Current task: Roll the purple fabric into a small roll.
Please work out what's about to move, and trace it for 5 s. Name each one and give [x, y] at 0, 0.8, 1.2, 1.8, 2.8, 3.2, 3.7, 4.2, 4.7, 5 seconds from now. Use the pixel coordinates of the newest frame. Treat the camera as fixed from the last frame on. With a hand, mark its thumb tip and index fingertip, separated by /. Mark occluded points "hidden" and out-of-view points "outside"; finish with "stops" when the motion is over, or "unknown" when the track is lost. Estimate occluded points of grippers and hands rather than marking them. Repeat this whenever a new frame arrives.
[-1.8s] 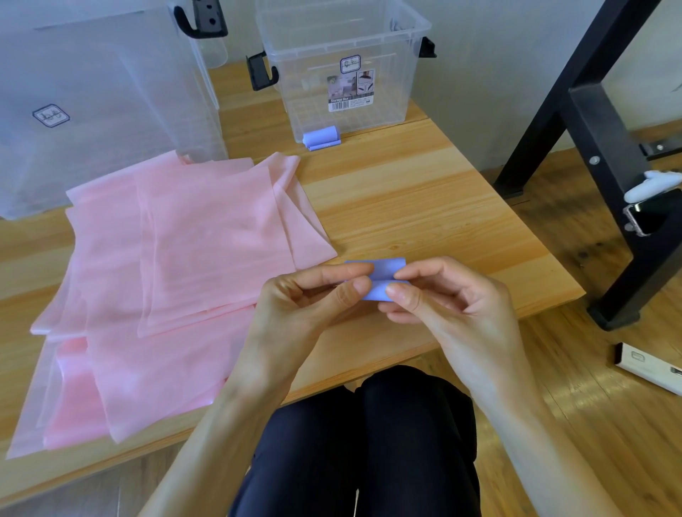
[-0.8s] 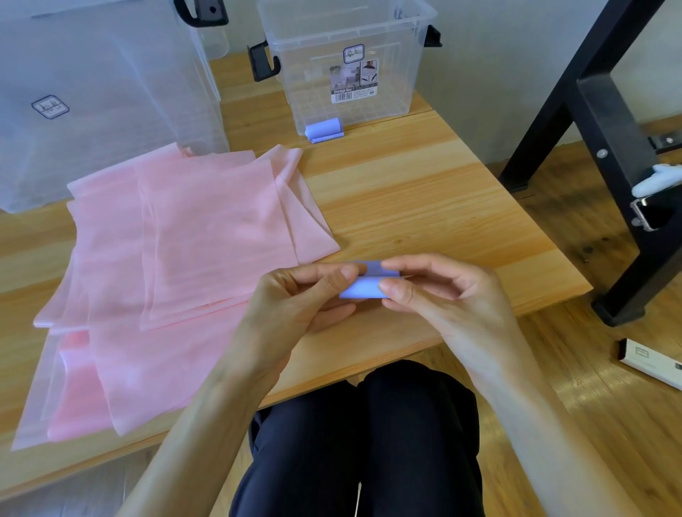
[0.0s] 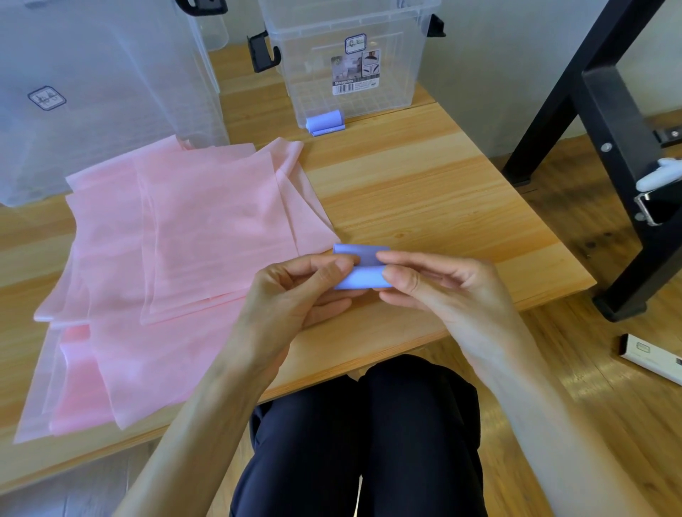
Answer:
purple fabric roll: [362, 272] [371, 274] [367, 267] [372, 269] [379, 191] [370, 143] [371, 129] [369, 124] [365, 117] [364, 117]
left hand: [347, 264]/[365, 262] [361, 280]/[371, 264] [358, 272]/[366, 258] [355, 264]/[363, 255] [373, 202]/[369, 193] [375, 149]/[367, 141] [363, 139]/[370, 133] [354, 143]/[352, 124] [362, 140]/[347, 120] [362, 139]/[346, 120]
right hand: [389, 272]/[381, 256] [403, 269]/[384, 270] [397, 265]/[382, 263] [379, 275]/[388, 234] [385, 189]/[382, 178] [373, 150]/[378, 139] [382, 131]/[372, 120] [381, 120]/[373, 112] [378, 119]/[376, 106] [380, 116]/[376, 105]

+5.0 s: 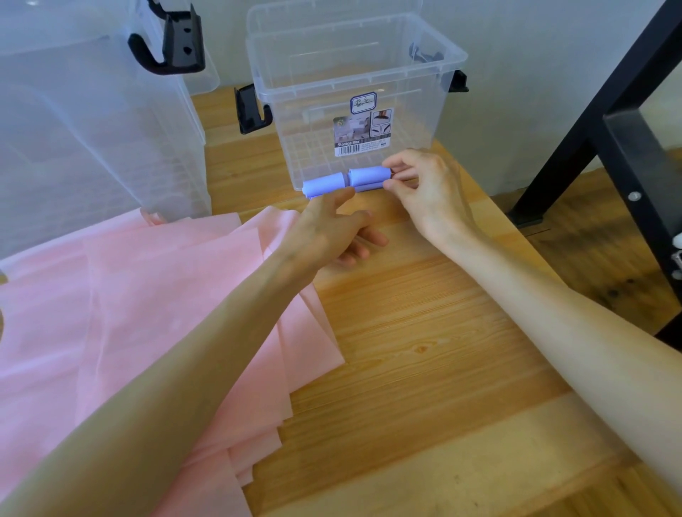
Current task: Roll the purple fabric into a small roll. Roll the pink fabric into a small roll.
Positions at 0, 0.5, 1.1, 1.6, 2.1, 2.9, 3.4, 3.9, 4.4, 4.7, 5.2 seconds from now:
pink fabric sheet: [170, 312] [170, 312] [170, 312] [170, 312] [199, 332] [189, 346] [217, 410] [251, 385] [247, 392] [206, 406] [206, 344]
left hand: [369, 211]/[350, 183] [370, 210]/[349, 179] [288, 255]/[302, 234] [67, 397]/[84, 368] [92, 498]/[97, 479] [45, 456]/[75, 464] outside [88, 329]/[113, 305] [112, 309]/[119, 311] [48, 310]/[44, 314] [31, 276]/[50, 247]
right hand: [389, 179]/[384, 166] [390, 179]/[386, 176] [367, 224]/[361, 222] [255, 342]/[249, 339] [235, 428]/[230, 421] [202, 431]/[195, 448] outside [297, 273]/[278, 264] [291, 258]/[274, 261] [266, 259]/[251, 246] [250, 203]/[220, 200]

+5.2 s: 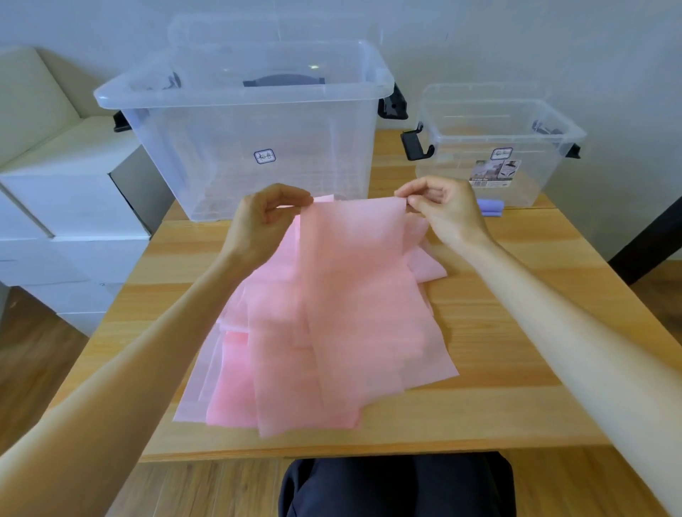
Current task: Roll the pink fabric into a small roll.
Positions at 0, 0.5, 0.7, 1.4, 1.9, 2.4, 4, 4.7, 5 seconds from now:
pink fabric sheet: [364, 288] [362, 280] [361, 281] [357, 279] [358, 292] [360, 306] [362, 316] stops
left hand: [285, 217]/[307, 202] [307, 236]/[320, 221] [315, 251]/[323, 234] [333, 367]/[339, 362] [337, 376]/[341, 383] [332, 399]/[336, 409] [337, 433]/[352, 424] [342, 424]/[330, 435] [341, 417]/[314, 427]
right hand: [415, 203]/[400, 196] [401, 235]/[385, 217] [402, 266]/[396, 260] [426, 353]/[427, 358] [403, 375]/[405, 359] [429, 396]/[425, 391] [420, 434]/[414, 427] [418, 414]/[425, 416] [412, 408]/[438, 419]

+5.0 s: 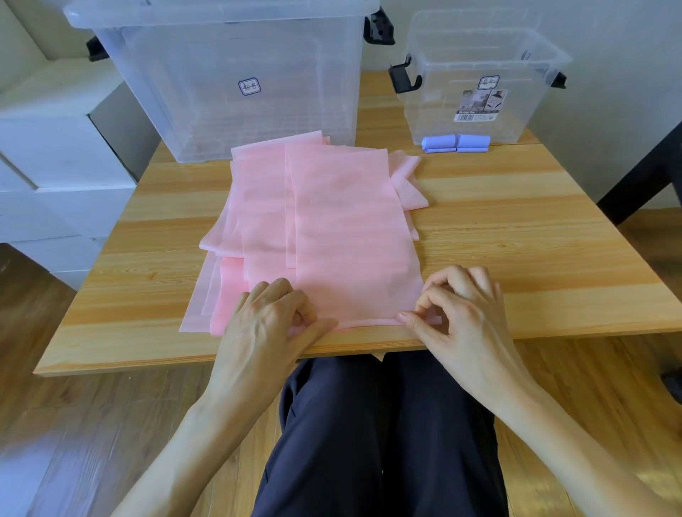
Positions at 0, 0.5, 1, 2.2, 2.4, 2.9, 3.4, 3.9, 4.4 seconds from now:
left hand: [333, 319]/[309, 332] [316, 320]/[333, 322] [314, 332]/[323, 322] [300, 319]/[321, 317] [321, 320]/[321, 320] [316, 311]/[315, 320] [316, 321]/[320, 317] [320, 319]/[319, 318] [313, 325]/[316, 326]
right hand: [398, 312]/[421, 323] [413, 311]/[412, 315] [409, 321]/[400, 317] [405, 319]/[414, 322] [410, 314]/[412, 317] [403, 305]/[419, 311] [412, 316]/[408, 314] [411, 309]/[410, 315] [407, 322]/[417, 327]

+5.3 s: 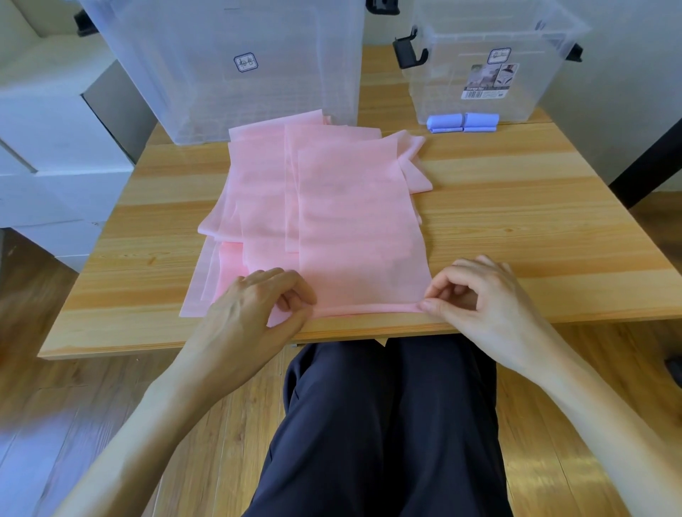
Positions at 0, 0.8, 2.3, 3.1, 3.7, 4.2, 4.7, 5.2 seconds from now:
left hand: [309, 306]/[314, 308] [308, 307]/[312, 314] [317, 296]/[317, 301] [311, 288]/[311, 288] [312, 297]/[313, 294] [314, 300]/[315, 301] [320, 297]/[317, 301] [316, 300]/[315, 303]
right hand: [415, 306]/[426, 310] [420, 306]/[429, 312] [431, 294]/[425, 296] [424, 284]/[426, 289] [430, 288]/[424, 289] [428, 298]/[435, 303] [429, 292]/[432, 290] [433, 292]/[433, 298]

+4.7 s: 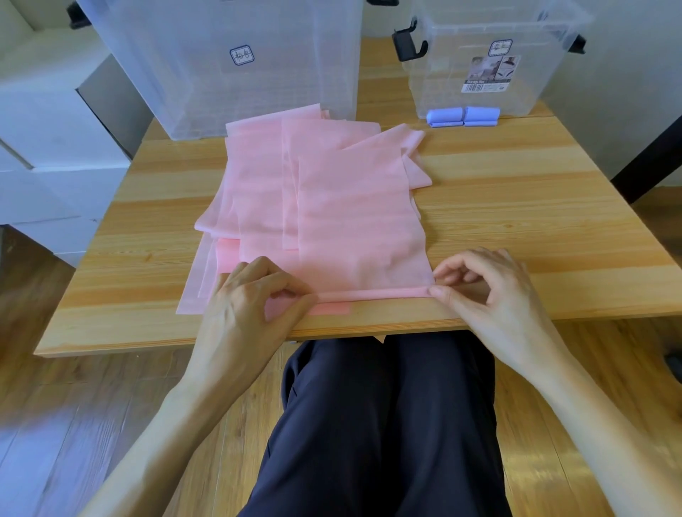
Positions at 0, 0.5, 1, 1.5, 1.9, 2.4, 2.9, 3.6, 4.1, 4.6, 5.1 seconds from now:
left hand: [318, 294]/[314, 298] [313, 298]/[312, 300] [313, 288]/[314, 301] [312, 295]/[311, 288] [317, 293]/[337, 289] [311, 283]/[323, 285] [314, 285]/[325, 291] [319, 282]/[334, 279] [325, 280]/[338, 281] stops
right hand: [427, 289]/[431, 287] [431, 289]/[431, 295] [451, 287]/[444, 295] [447, 296]/[445, 299] [449, 290]/[439, 285] [444, 296]/[429, 287] [438, 300]/[424, 291] [437, 290]/[421, 289] [437, 284]/[418, 288] [438, 285]/[421, 288] [440, 285]/[422, 279]

